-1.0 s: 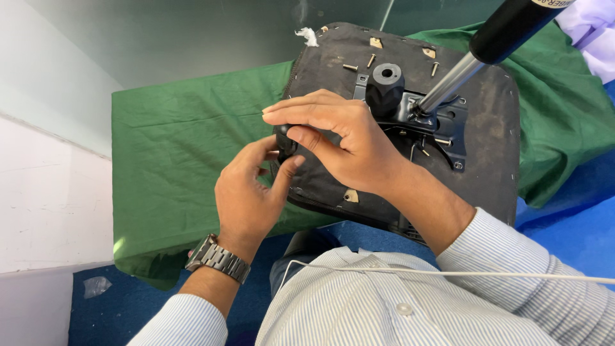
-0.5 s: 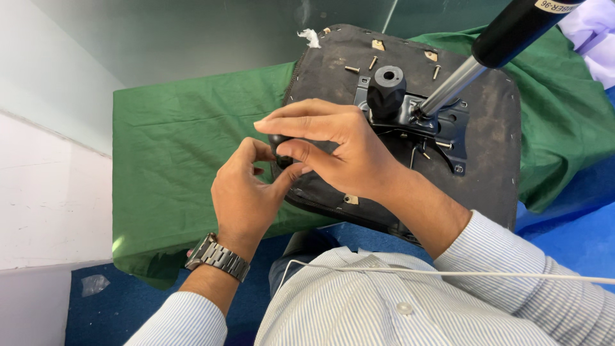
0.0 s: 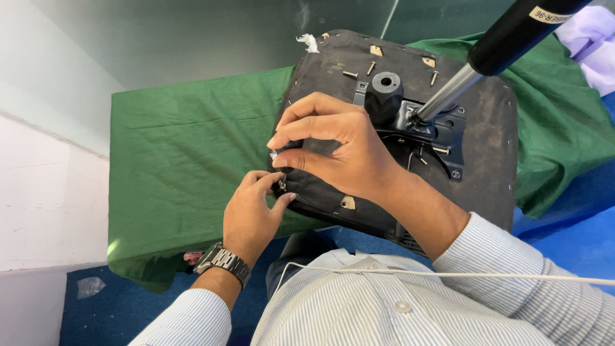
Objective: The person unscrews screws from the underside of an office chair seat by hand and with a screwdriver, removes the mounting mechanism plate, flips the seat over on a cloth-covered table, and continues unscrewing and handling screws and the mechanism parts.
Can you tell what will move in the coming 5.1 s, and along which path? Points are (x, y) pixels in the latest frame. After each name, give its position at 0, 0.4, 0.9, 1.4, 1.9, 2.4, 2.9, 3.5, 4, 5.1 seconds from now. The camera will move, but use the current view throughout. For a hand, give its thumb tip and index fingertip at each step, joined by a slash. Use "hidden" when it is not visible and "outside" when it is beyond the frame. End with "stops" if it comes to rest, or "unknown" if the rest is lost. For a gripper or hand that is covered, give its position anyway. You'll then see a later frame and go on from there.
left hand: (293, 196)/(281, 177) (291, 191)/(280, 188) (292, 191)/(277, 189) (293, 192)/(277, 189) (295, 194)/(281, 190) (295, 193)/(282, 189) (295, 193)/(281, 190) (287, 189)/(281, 187) (288, 183)/(279, 186) (289, 188)/(282, 177)
right hand: (279, 162)/(273, 141) (284, 159)/(271, 138) (287, 161)/(267, 139) (283, 158)/(262, 140) (278, 168)/(258, 148) (282, 163)/(262, 139) (282, 167)/(263, 139) (290, 170)/(269, 140) (291, 170)/(275, 133) (296, 151)/(277, 119)

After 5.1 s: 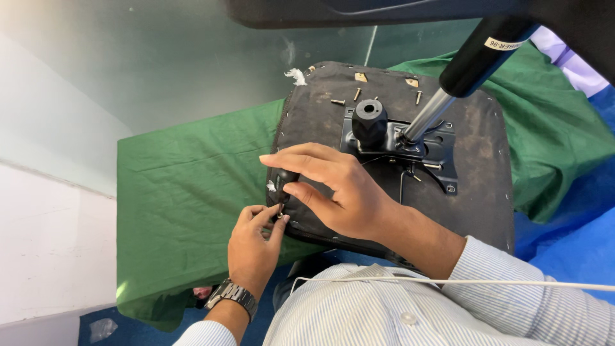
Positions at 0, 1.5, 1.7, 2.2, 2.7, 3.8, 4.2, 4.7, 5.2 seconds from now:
black-handled screwdriver: (286, 185) (283, 186) (283, 188) (281, 190) (281, 190) (325, 161) (357, 156) (351, 156) (348, 163)
small metal screw: (280, 214) (276, 215) (275, 213) (275, 216) (273, 216) (289, 194) hidden hidden hidden
left hand: (286, 218)/(279, 207) (288, 218)/(275, 211) (279, 217)/(276, 212) (282, 216)/(271, 225) (283, 221)/(274, 209) (297, 195)/(294, 190) (302, 185)/(301, 177) (326, 186)/(325, 175) (328, 182)/(326, 175)
right hand: (287, 188)/(266, 162) (285, 194)/(265, 158) (283, 197)/(264, 164) (283, 199)/(265, 169) (281, 197)/(264, 160) (334, 157)/(323, 124) (363, 151)/(363, 122) (357, 152)/(359, 127) (355, 168)/(356, 144)

